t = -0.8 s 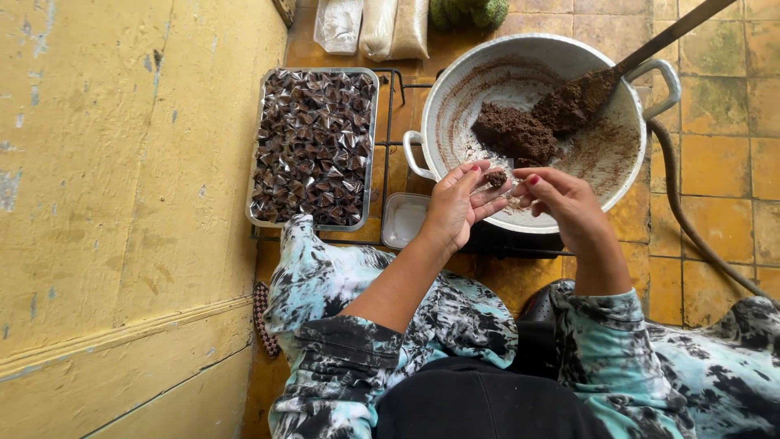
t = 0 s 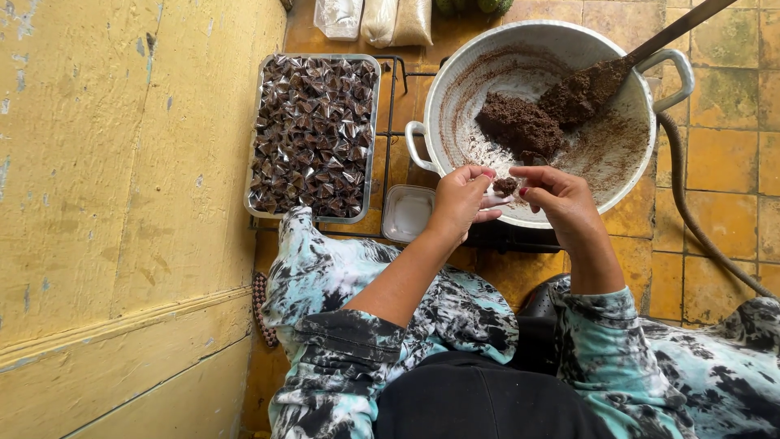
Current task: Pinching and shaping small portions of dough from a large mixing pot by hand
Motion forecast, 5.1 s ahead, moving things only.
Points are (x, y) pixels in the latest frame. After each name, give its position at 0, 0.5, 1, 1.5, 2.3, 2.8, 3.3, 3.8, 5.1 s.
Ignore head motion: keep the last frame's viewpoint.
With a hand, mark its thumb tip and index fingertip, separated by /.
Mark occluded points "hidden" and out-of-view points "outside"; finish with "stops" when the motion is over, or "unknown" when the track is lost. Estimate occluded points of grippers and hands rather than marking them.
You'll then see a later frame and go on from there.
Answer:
small brown dough portion in clear plastic wrapper: (505, 185) (507, 178) (523, 176) (519, 169) (520, 176) (535, 190) (539, 194) (534, 191) (526, 191)
left hand: (488, 176)/(493, 172) (484, 177)/(495, 164) (519, 187)/(524, 160) (517, 180)/(523, 159) (520, 182)/(521, 159) (530, 193)/(539, 173) (534, 199)/(542, 179) (535, 201)/(539, 177) (519, 180)/(521, 175)
right hand: (521, 194)/(517, 170) (528, 181)/(515, 161) (543, 183)/(539, 153) (539, 188)/(550, 172) (545, 180)/(555, 179) (550, 189)/(533, 155) (568, 196)/(522, 154) (555, 188)/(523, 150) (544, 175)/(534, 178)

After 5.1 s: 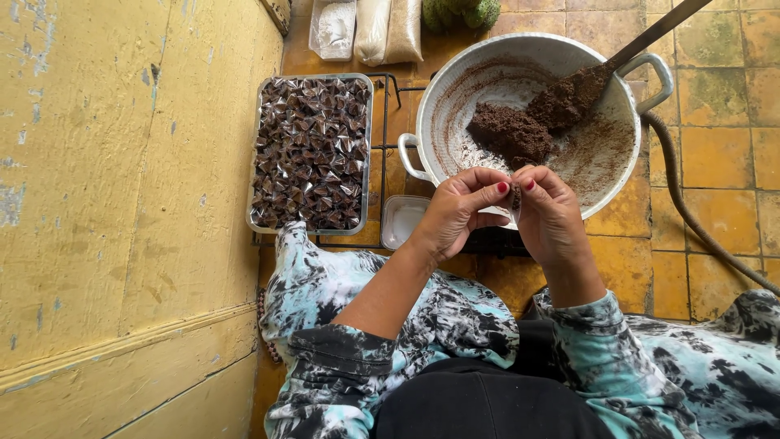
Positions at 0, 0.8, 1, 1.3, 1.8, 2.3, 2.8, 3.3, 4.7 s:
small brown dough portion in clear plastic wrapper: (513, 195) (503, 180) (501, 178) (504, 180) (511, 183) (518, 187) (512, 186) (513, 183) hidden
left hand: (505, 184)/(507, 180) (493, 172)/(495, 165) (492, 171)/(494, 164) (497, 175)/(499, 166) (505, 181)/(506, 171) (512, 185)/(513, 173) (501, 180)/(507, 170) (499, 178)/(503, 168) (508, 189)/(508, 176)
right hand: (529, 179)/(520, 182) (515, 188)/(513, 166) (510, 188)/(512, 164) (512, 187)/(512, 166) (523, 186)/(522, 172) (530, 185)/(527, 179) (543, 177)/(526, 167) (527, 180)/(522, 175) (524, 187)/(524, 182)

